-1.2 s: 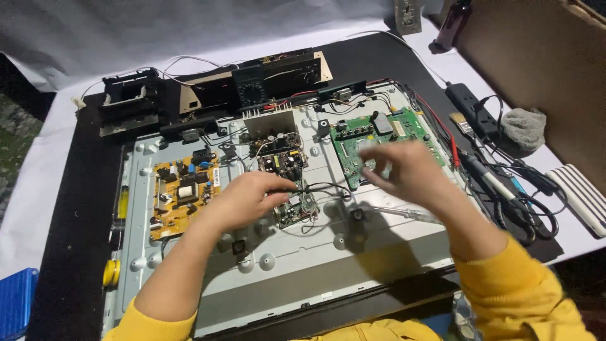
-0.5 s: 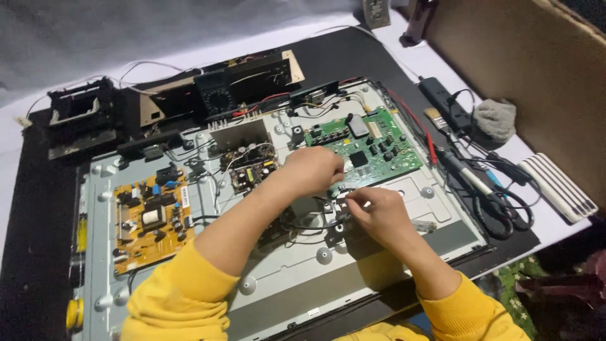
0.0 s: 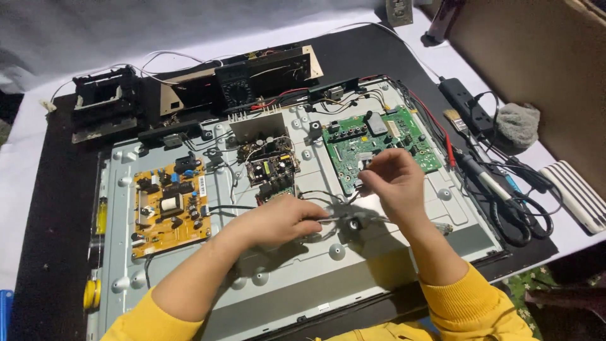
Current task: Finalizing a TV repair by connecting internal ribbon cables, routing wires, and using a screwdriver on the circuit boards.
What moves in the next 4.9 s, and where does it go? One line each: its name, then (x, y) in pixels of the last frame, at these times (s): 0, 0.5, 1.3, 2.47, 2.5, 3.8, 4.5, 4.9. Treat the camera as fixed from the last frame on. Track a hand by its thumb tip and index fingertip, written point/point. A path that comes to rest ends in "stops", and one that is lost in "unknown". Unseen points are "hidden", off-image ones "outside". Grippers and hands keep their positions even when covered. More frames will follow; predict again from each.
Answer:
black cable with white connector: (331, 210) (329, 214) (328, 213) (361, 204) stops
left hand: (321, 225)/(324, 222) (309, 204)/(310, 203) (301, 229)/(313, 193) (352, 196)/(348, 186) (352, 196)/(348, 186) (355, 199)/(347, 189) stops
right hand: (358, 177)/(372, 161) (367, 199)/(368, 187) (365, 201)/(364, 196) (389, 201)/(376, 191) (388, 199)/(376, 191) (368, 188)/(373, 188) (368, 190)/(370, 187) (366, 191)/(363, 181)

